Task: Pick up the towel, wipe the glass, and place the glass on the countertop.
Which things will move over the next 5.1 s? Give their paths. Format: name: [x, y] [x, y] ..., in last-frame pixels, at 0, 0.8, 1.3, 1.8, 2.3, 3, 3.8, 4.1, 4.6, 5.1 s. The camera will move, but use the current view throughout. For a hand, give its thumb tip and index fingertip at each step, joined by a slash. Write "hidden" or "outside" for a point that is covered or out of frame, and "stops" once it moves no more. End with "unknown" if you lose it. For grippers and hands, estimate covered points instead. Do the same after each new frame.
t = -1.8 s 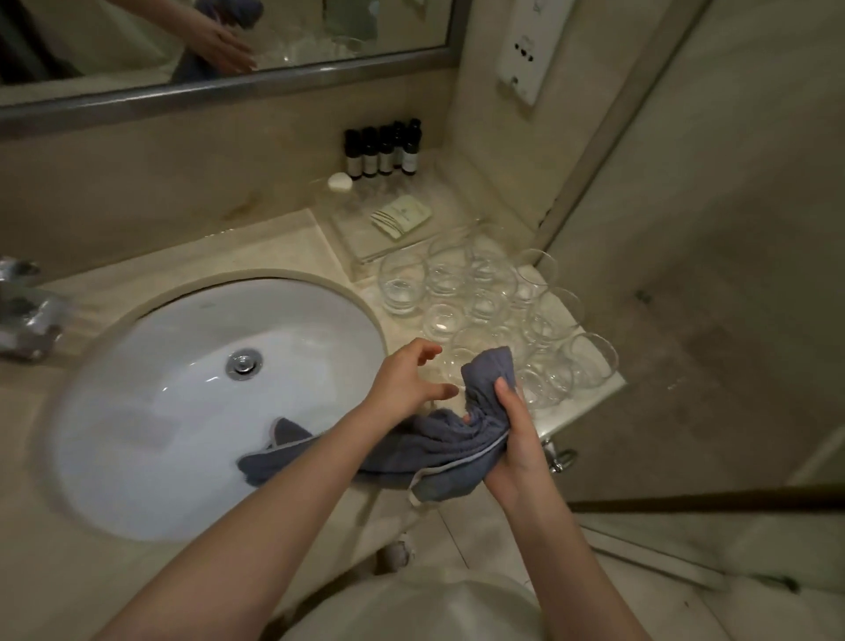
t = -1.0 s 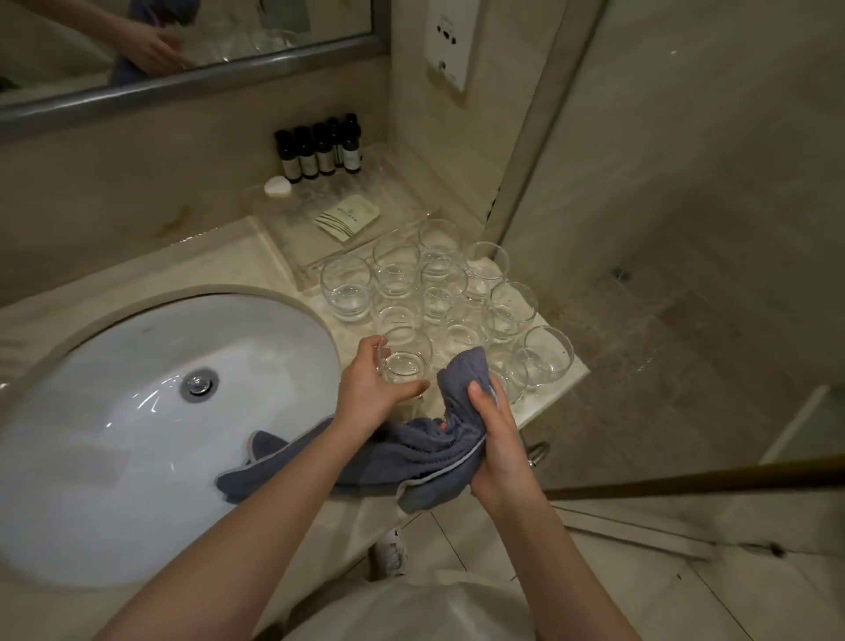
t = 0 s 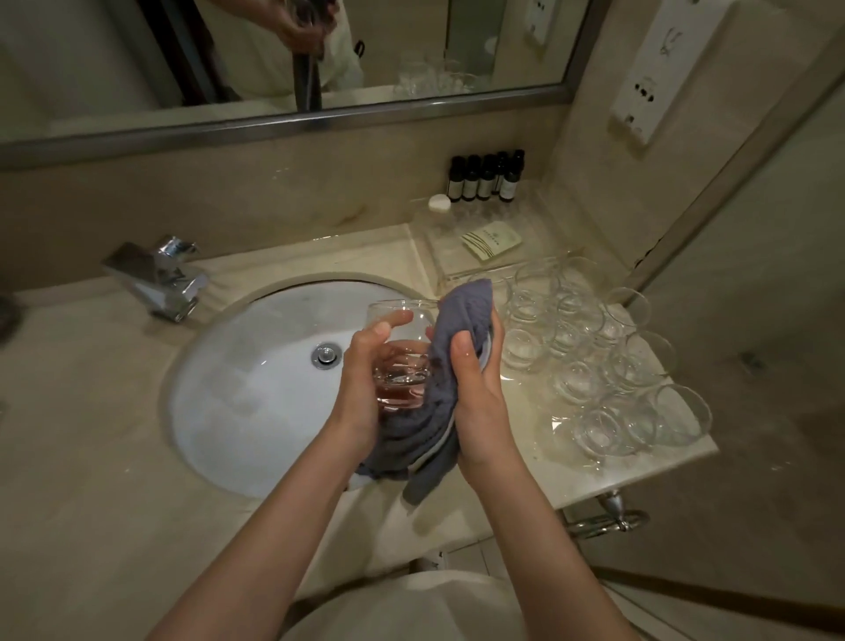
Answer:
blue-gray towel: [438, 397] [416, 408] [413, 408] [413, 406] [410, 408] [403, 415] [392, 403] [396, 405] [386, 411] [383, 427]
clear drinking glass: [401, 354] [375, 369] [369, 369] [370, 358] [367, 363] [352, 399] [341, 395] [347, 397] [355, 395] [343, 382]
left hand: [393, 322]/[422, 318] [347, 328]/[374, 323] [382, 339]/[368, 333] [322, 316]/[373, 333] [315, 324]/[369, 334] [330, 340]/[364, 364] [335, 337]/[367, 366] [340, 347]/[368, 380] [357, 333]/[372, 361] [323, 343]/[347, 359]
right hand: [444, 330]/[468, 293] [436, 336]/[416, 318] [430, 328]/[419, 307] [427, 317]/[415, 310] [433, 320]/[425, 312] [378, 354]/[360, 349] [369, 412]/[354, 367] [352, 385]/[338, 377] [379, 445]/[322, 388] [344, 422]/[322, 369]

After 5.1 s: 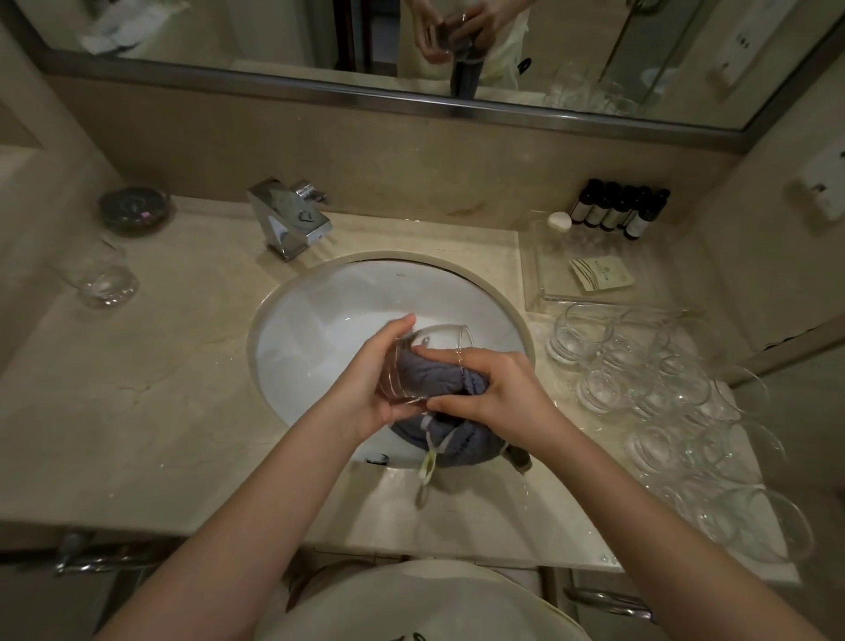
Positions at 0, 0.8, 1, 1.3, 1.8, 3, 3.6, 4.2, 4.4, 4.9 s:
blue-gray towel: [458, 420] [445, 433] [412, 434] [322, 412] [220, 378] [99, 404] [113, 383] [132, 386] [145, 388] [171, 391]
clear drinking glass: [429, 365] [416, 362] [388, 356] [300, 334] [193, 304] [70, 354] [49, 359] [62, 326] [71, 316] [74, 310]
left hand: [424, 321]/[436, 344] [418, 324]/[408, 333] [391, 306]/[382, 322] [298, 284]/[301, 297] [176, 244]/[192, 265] [43, 291]/[91, 329] [39, 354]/[98, 329] [93, 332]/[56, 290] [98, 326]/[61, 286] [103, 329]/[54, 285]
right hand: [423, 403]/[417, 345] [410, 393]/[403, 351] [385, 393]/[373, 353] [293, 337]/[278, 338] [220, 279]/[193, 297] [82, 322]/[71, 330] [111, 311]/[123, 315] [167, 330]/[131, 329] [165, 332]/[152, 332] [183, 334]/[191, 334]

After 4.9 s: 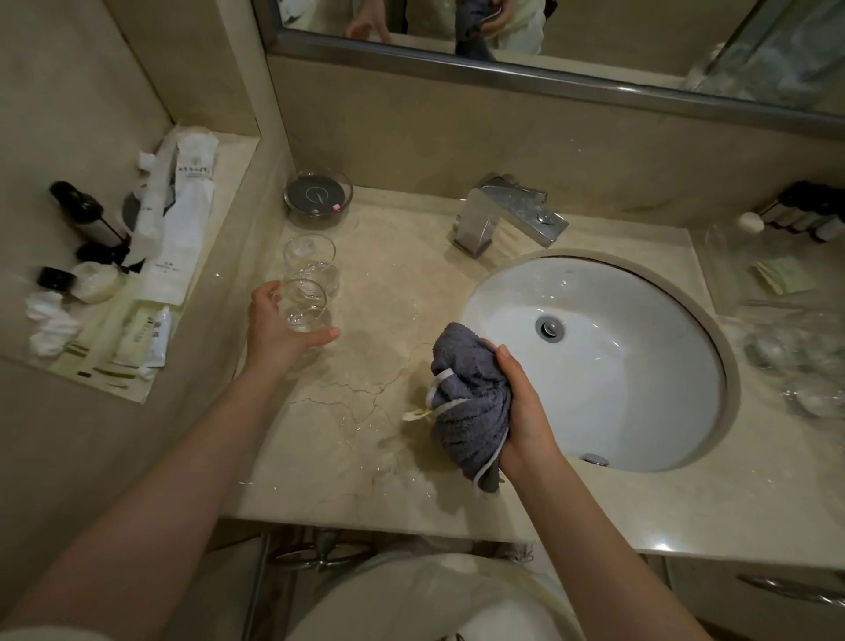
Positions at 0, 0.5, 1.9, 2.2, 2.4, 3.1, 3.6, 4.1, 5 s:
blue-gray towel: [470, 403] [596, 427] outside outside outside outside [763, 407] [720, 394] [632, 450]
clear drinking glass: [812, 393] [812, 393] hidden [817, 387] [812, 403] [758, 381] [704, 367] [628, 363] [593, 405]
left hand: [337, 331]/[277, 284] [562, 342]/[536, 308] outside/[795, 364] outside/[801, 373] outside/[801, 370] [794, 346]/[775, 354] [793, 376]/[697, 317] [646, 320]/[635, 340] [621, 349]/[591, 364]
right hand: [494, 349]/[464, 343] [664, 378]/[595, 363] outside outside outside outside [784, 376]/[801, 333] [737, 370]/[775, 325] [598, 492]/[577, 374]

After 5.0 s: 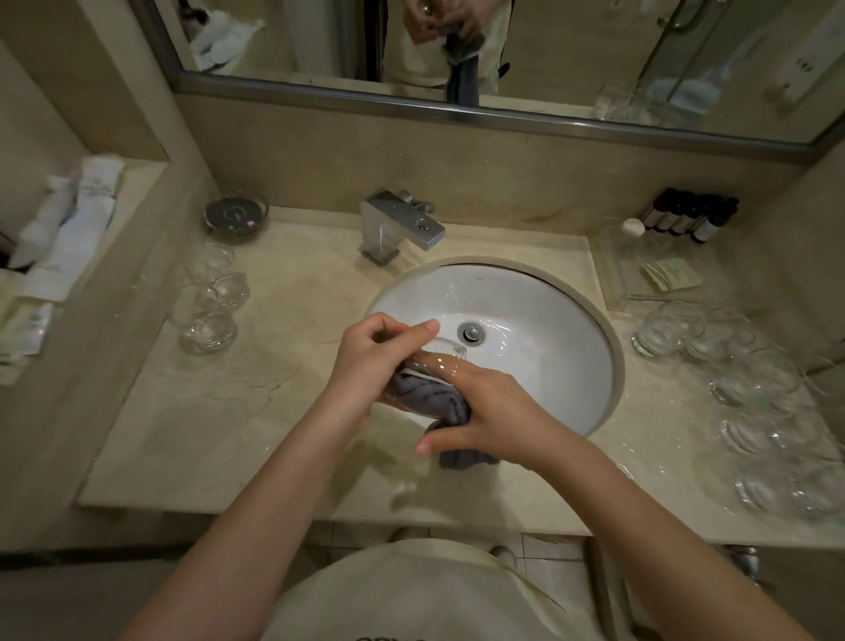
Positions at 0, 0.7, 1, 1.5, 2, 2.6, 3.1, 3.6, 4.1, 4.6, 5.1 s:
blue-gray towel: [442, 410] [421, 436] [440, 438] [437, 418] [443, 417] [387, 395] [374, 431] [382, 394] [364, 406] [361, 414] [376, 417]
clear drinking glass: [425, 377] [420, 365] [435, 346] [424, 335] [401, 356] [351, 334] [314, 388] [225, 372] [197, 367] [192, 366] [187, 368]
left hand: [436, 322]/[414, 338] [434, 323]/[405, 350] [454, 326]/[435, 312] [422, 308]/[411, 310] [394, 318]/[390, 324] [356, 295]/[356, 294] [316, 372]/[333, 392] [226, 364]/[218, 335] [230, 372]/[174, 338] [220, 377]/[165, 337] [293, 369]/[264, 306]
right hand: [405, 446]/[400, 346] [394, 410]/[397, 361] [410, 392]/[402, 354] [413, 368]/[398, 334] [408, 378]/[381, 360] [363, 340]/[329, 336] [344, 386]/[317, 377] [385, 345]/[358, 359] [356, 360]/[334, 376] [352, 369]/[327, 384] [381, 370]/[351, 386]

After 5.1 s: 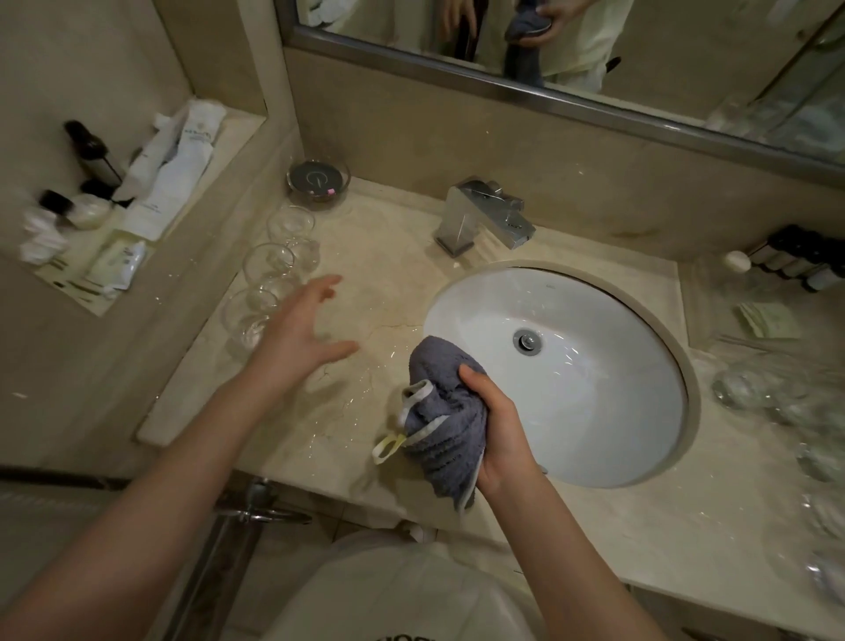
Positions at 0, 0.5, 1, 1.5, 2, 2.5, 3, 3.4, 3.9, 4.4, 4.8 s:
blue-gray towel: [445, 419] [637, 509] [798, 565] [764, 556] [828, 470] [729, 408] [670, 393] [605, 377] [539, 356] [510, 352] [500, 350]
clear drinking glass: [746, 387] [746, 387] [749, 377] [735, 376] [719, 368] [672, 338] [614, 323] [546, 311] [485, 299] [458, 302] [462, 299]
left hand: [359, 349]/[341, 280] [616, 419]/[620, 366] [766, 416]/[757, 348] [783, 412]/[760, 348] [795, 358]/[761, 354] [740, 308]/[710, 325] [705, 288]/[635, 253] [577, 257]/[563, 271] [511, 257]/[511, 280] [488, 273]/[470, 275] [446, 251]/[465, 270]
right hand: [456, 370]/[425, 381] [680, 473]/[654, 469] outside/[826, 531] [839, 530]/[774, 517] outside [735, 366]/[799, 336] [683, 343]/[749, 304] [612, 343]/[670, 292] [531, 323]/[596, 271] [492, 330]/[572, 269] [500, 324]/[573, 268]

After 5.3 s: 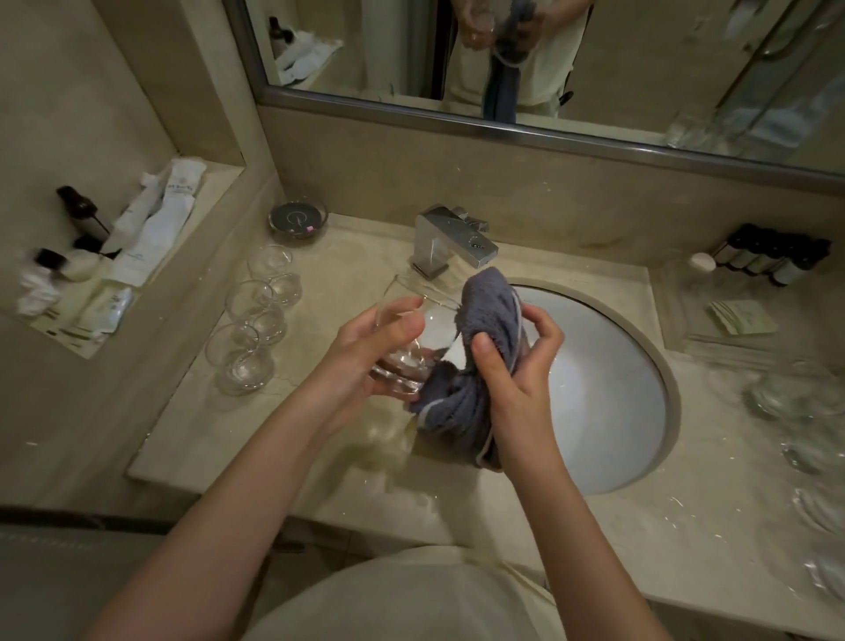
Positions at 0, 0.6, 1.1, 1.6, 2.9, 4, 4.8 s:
blue-gray towel: [469, 374] [492, 404] [482, 428] [464, 431] [488, 435] [482, 441] [473, 424]
clear drinking glass: [413, 336] [427, 358] [443, 383] [443, 383] [468, 372] [454, 377] [469, 353]
left hand: [428, 324]/[425, 296] [457, 347]/[421, 336] [473, 377]/[458, 348] [454, 325]/[443, 365] [471, 327]/[453, 345] [459, 337]/[446, 341] [486, 317]/[454, 324]
right hand: [467, 335]/[508, 305] [466, 363]/[469, 324] [439, 431]/[426, 367] [431, 425]/[434, 374] [455, 414]/[454, 357] [444, 421]/[442, 372] [449, 407]/[456, 334]

